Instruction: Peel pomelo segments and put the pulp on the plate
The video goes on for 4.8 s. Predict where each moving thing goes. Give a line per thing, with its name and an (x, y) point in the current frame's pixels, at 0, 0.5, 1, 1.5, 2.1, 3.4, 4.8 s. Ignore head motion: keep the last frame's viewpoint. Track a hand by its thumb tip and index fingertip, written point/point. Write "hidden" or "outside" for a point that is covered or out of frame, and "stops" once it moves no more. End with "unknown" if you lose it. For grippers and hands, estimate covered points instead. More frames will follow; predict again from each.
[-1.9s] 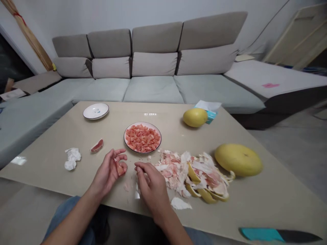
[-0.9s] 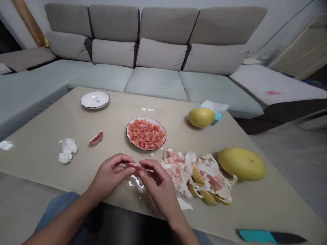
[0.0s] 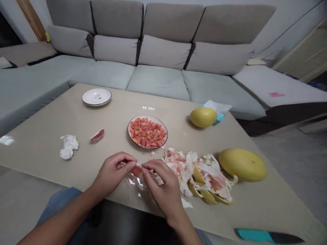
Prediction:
pink pomelo segment: (136, 170) (135, 172) (137, 175) (137, 173) (139, 169) (140, 169) (135, 161)
left hand: (136, 162)/(137, 163) (135, 165)/(140, 167) (137, 169)/(143, 173) (137, 167)/(141, 171) (135, 162)/(139, 165) (137, 165)/(142, 166) (132, 153)/(132, 155)
right hand: (146, 169)/(141, 167) (143, 171)/(139, 176) (143, 174)/(140, 177) (147, 174)/(145, 176) (144, 174)/(144, 170) (146, 174)/(144, 175) (148, 168)/(144, 166)

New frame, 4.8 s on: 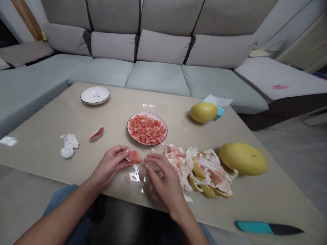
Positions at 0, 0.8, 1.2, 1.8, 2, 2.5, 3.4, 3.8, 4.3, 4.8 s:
pink pomelo segment: (134, 157) (135, 162) (135, 164) (136, 164) (133, 161) (131, 160) (127, 177) (126, 178) (126, 171) (126, 177)
left hand: (131, 149)/(131, 152) (142, 168)/(140, 163) (143, 169)/(141, 165) (143, 169)/(141, 165) (141, 164)/(139, 162) (140, 162)/(136, 158) (138, 159)/(140, 166) (140, 165)/(139, 163) (141, 166)/(140, 163) (143, 171)/(140, 169)
right hand: (147, 164)/(143, 162) (141, 166)/(141, 162) (141, 167)/(142, 168) (143, 165)/(145, 167) (145, 162)/(146, 164) (144, 161)/(143, 162) (148, 161)/(145, 158) (140, 166)/(140, 159) (138, 168)/(141, 166) (139, 172)/(140, 173)

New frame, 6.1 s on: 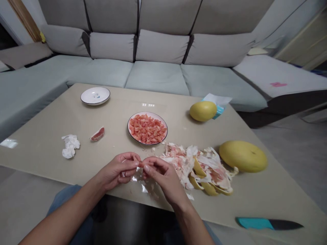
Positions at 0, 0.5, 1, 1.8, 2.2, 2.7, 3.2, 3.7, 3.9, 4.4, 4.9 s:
pink pomelo segment: (126, 174) (127, 173) (124, 161) (123, 156) (125, 157) (121, 153) (121, 151) (130, 157) (134, 166) (143, 160) (142, 158)
left hand: (139, 163)/(138, 164) (140, 164)/(140, 162) (139, 158)/(137, 156) (138, 156)/(135, 153) (139, 160)/(138, 150) (134, 148)/(132, 146) (132, 146)/(131, 144) (132, 150)/(131, 144) (135, 155)/(137, 151) (145, 162)/(145, 158) (141, 158)/(143, 157)
right hand: (144, 166)/(142, 166) (148, 167)/(145, 165) (151, 135)/(152, 133) (138, 155)/(136, 154) (141, 153)/(140, 153) (146, 136)/(143, 124) (148, 113)/(148, 110) (149, 151)/(142, 149) (133, 170)/(130, 155) (145, 163)/(143, 158) (146, 161)/(145, 158)

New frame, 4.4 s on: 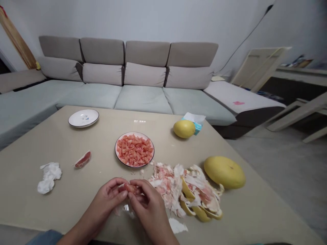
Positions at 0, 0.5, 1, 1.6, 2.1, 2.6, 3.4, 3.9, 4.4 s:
left hand: (129, 191)/(130, 185) (125, 185)/(128, 185) (128, 194)/(125, 186) (126, 190)/(125, 189) (125, 190)/(126, 186) (125, 189)/(126, 186) (125, 187)/(126, 186) (126, 190)/(126, 188) (124, 188)/(123, 185)

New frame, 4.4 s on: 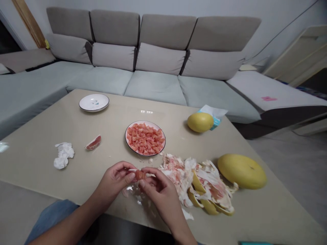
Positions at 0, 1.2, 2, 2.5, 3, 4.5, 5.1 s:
pink pomelo segment: (138, 175) (134, 172) (132, 170) (128, 167) (129, 169) (131, 169) (128, 164)
left hand: (137, 174)/(135, 171) (134, 169)/(134, 167) (133, 167)/(133, 165) (129, 165)/(128, 161) (130, 164)/(130, 163) (134, 172)/(132, 169) (128, 167)/(127, 156)
right hand: (140, 179)/(141, 172) (141, 175)/(141, 176) (146, 165)/(145, 164) (152, 146)/(151, 139) (133, 172)/(131, 165) (134, 172)/(134, 166) (135, 175)/(134, 167)

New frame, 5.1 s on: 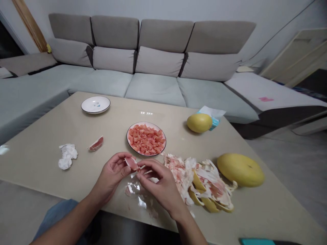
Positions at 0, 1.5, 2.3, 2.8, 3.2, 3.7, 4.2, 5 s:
pink pomelo segment: (132, 163) (134, 168) (132, 161) (132, 163) (128, 162) (132, 166) (134, 171) (132, 170)
left hand: (132, 166)/(130, 156) (138, 176)/(139, 161) (134, 166)/(132, 151) (133, 165)/(133, 152) (133, 165)/(131, 152) (134, 168)/(135, 155) (135, 171)/(137, 164) (134, 165)/(131, 165)
right hand: (139, 173)/(137, 166) (143, 173)/(142, 174) (137, 168)/(139, 171) (141, 167)/(141, 173) (144, 164)/(142, 170) (148, 161)/(147, 167) (149, 160)/(149, 167) (134, 178)/(138, 167)

